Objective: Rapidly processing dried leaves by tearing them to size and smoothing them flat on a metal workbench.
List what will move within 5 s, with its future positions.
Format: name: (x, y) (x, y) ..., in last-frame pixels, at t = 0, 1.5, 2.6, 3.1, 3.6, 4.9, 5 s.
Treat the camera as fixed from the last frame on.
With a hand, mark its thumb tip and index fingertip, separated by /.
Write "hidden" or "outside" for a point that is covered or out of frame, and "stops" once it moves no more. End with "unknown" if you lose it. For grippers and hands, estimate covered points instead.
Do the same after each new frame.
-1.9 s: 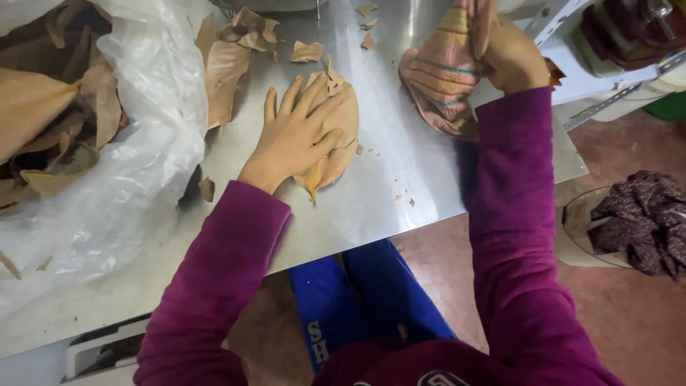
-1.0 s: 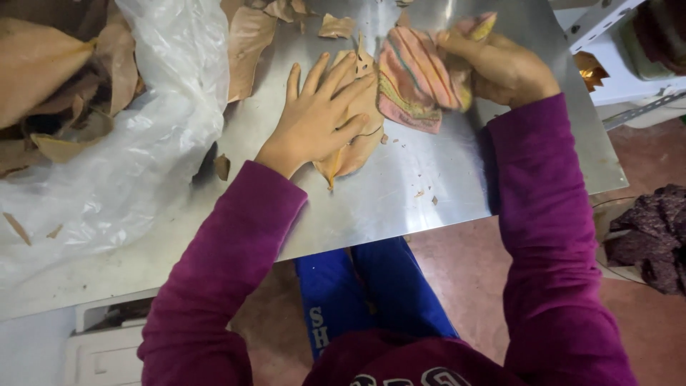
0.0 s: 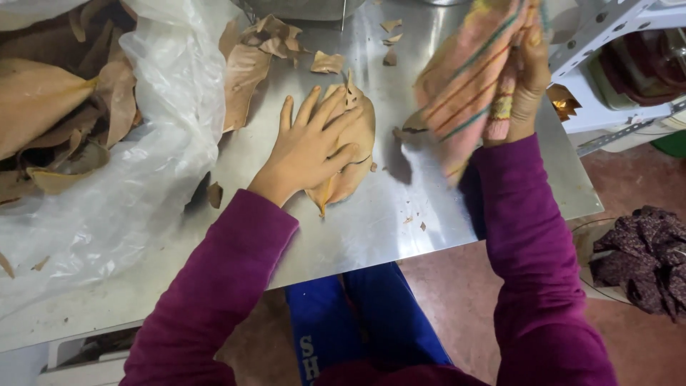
pink striped cloth: (474, 77) (371, 124) (391, 123) (387, 121) (371, 138) (380, 121) (383, 101)
left hand: (354, 144)/(361, 106) (372, 170)/(355, 111) (370, 170)/(357, 102) (369, 171)/(355, 100) (361, 181)/(354, 123) (364, 185)/(342, 99) (362, 185)/(343, 100)
right hand: (530, 32)/outside (358, 152)/(352, 152) (375, 138)/(383, 144) (384, 153)/(377, 142) (389, 161)/(358, 145) (385, 143)/(352, 128) (398, 129)/(383, 122)

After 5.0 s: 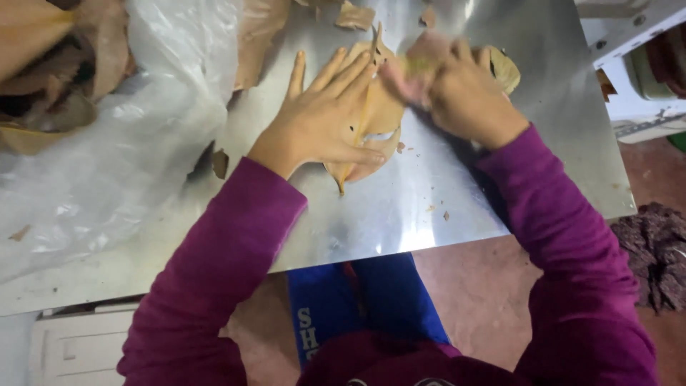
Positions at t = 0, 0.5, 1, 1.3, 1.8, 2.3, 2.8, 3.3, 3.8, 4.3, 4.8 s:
pink striped cloth: (416, 68) (408, 51) (399, 38) (401, 43) (398, 43) (424, 57) (424, 64) (416, 61) (416, 58) (397, 98) (413, 78)
left hand: (385, 163)/(372, 63) (388, 164)/(373, 68) (391, 161)/(373, 68) (395, 152)/(370, 67) (395, 152)/(372, 66) (395, 154)/(375, 64) (397, 155)/(376, 62) (397, 151)/(374, 63) (397, 153)/(374, 63) (395, 154)/(372, 65) (395, 136)/(362, 46)
right hand: (429, 102)/(412, 93) (423, 82)/(406, 68) (397, 66)/(387, 40) (397, 78)/(397, 56) (418, 74)/(412, 72) (453, 88)/(431, 84) (440, 97)/(413, 78) (436, 93)/(415, 78) (422, 89)/(411, 76) (411, 141)/(412, 131) (429, 123)/(432, 119)

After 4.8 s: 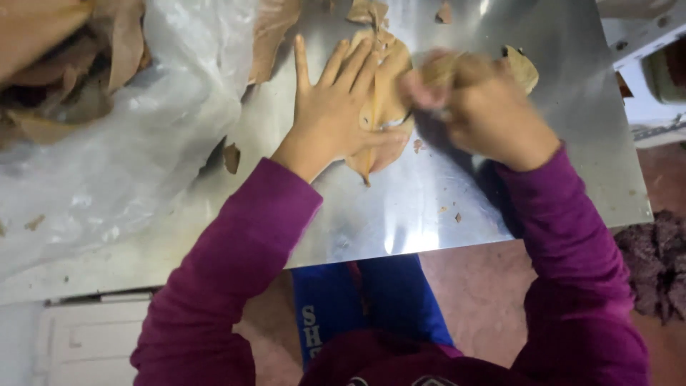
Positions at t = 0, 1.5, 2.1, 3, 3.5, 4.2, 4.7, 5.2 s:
pink striped cloth: (431, 79) (398, 110) (407, 114) (405, 127) (413, 124) (470, 45) (535, 10) (444, 111)
large tan dried leaf: (379, 103) (358, 79) (363, 81) (367, 78) (370, 82) (387, 102) (425, 120) (386, 89)
left hand: (410, 138)/(380, 45) (392, 163)/(387, 73) (387, 162)/(386, 81) (390, 164)/(378, 61) (387, 161)/(375, 58) (378, 178)/(393, 120) (363, 137)/(380, 145) (399, 108)/(370, 75)
right hand: (445, 125)/(448, 121) (415, 146)/(402, 131) (432, 145)/(432, 131) (411, 178)/(412, 168) (423, 155)/(409, 146) (471, 81)/(470, 76) (508, 61)/(511, 28) (457, 145)/(453, 135)

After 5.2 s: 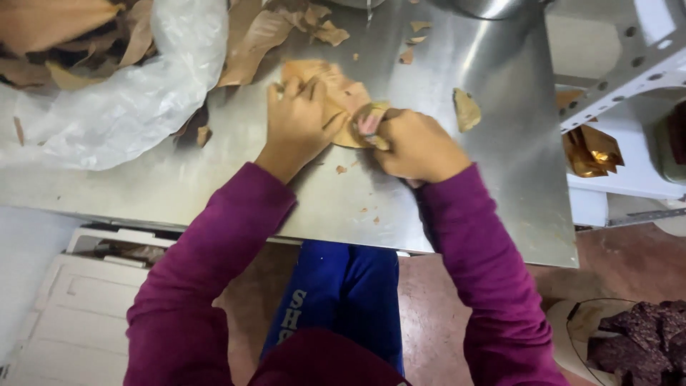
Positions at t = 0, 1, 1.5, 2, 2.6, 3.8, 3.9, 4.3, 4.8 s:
pink striped cloth: (371, 121) (354, 97) (363, 125) (354, 142) (374, 120) (380, 112) (379, 99) (373, 105) (367, 93)
large tan dried leaf: (334, 101) (322, 108) (331, 108) (334, 111) (333, 112) (325, 106) (322, 102) (326, 108) (330, 111)
left hand: (344, 118)/(322, 87) (324, 129)/(336, 98) (328, 129)/(335, 96) (336, 169)/(336, 94) (334, 171)/(337, 90) (327, 172)/(336, 94) (325, 171)/(334, 96) (340, 133)/(336, 99) (342, 138)/(336, 75)
right hand: (378, 151)/(381, 144) (357, 118)/(356, 111) (379, 152)/(368, 146) (365, 160)/(345, 151) (392, 155)/(380, 148) (387, 139)/(391, 138) (388, 129)/(394, 129) (382, 143)/(387, 143) (378, 129)/(381, 128)

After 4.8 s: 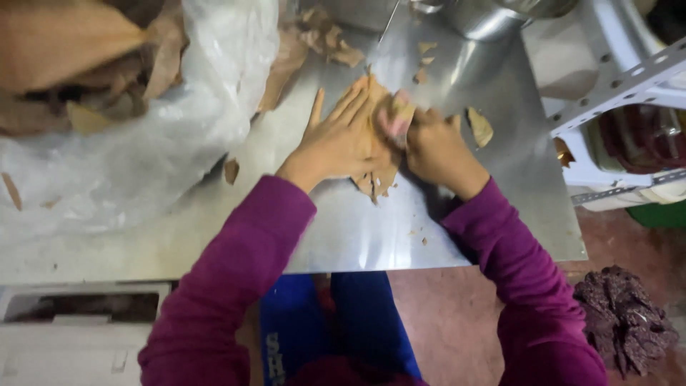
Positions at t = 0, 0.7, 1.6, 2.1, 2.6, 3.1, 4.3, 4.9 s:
pink striped cloth: (396, 116) (405, 113) (392, 102) (384, 83) (385, 83) (411, 119) (410, 140) (455, 121)
large tan dried leaf: (372, 137) (375, 138) (375, 140) (375, 142) (373, 143) (372, 139) (373, 139) (354, 110)
left hand: (391, 164)/(374, 100) (385, 167)/(377, 107) (389, 167)/(372, 94) (389, 161)/(367, 104) (388, 161)/(369, 105) (387, 165)/(370, 108) (389, 161)/(371, 102) (354, 104)/(343, 83)
right hand: (409, 151)/(410, 149) (421, 142)/(421, 145) (407, 136)/(408, 136) (403, 115)/(403, 119) (408, 110)/(408, 116) (426, 146)/(423, 147) (430, 164)/(428, 162) (448, 113)/(440, 103)

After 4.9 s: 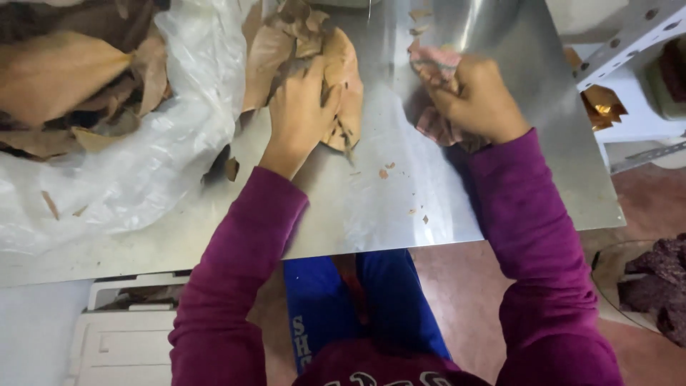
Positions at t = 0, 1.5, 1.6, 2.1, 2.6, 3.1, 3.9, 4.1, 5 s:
pink striped cloth: (439, 86) (382, 75) (376, 89) (381, 102) (390, 96) (386, 101) (379, 107) (378, 108) (394, 101)
large tan dried leaf: (339, 91) (350, 116) (345, 115) (348, 114) (340, 112) (329, 104) (334, 98) (335, 99) (341, 106)
left hand: (337, 85)/(323, 65) (370, 121)/(345, 89) (373, 120)/(347, 84) (343, 114)/(339, 88) (355, 119)/(360, 116) (349, 131)/(352, 124) (353, 139)/(360, 125) (347, 144)/(363, 123) (349, 155)/(366, 125)
right hand: (430, 78)/(421, 69) (398, 101)/(379, 70) (397, 105)/(382, 91) (413, 113)/(390, 110) (399, 123)/(391, 101) (417, 117)/(416, 121) (398, 136)/(387, 123) (385, 131)/(382, 120) (424, 127)/(399, 124)

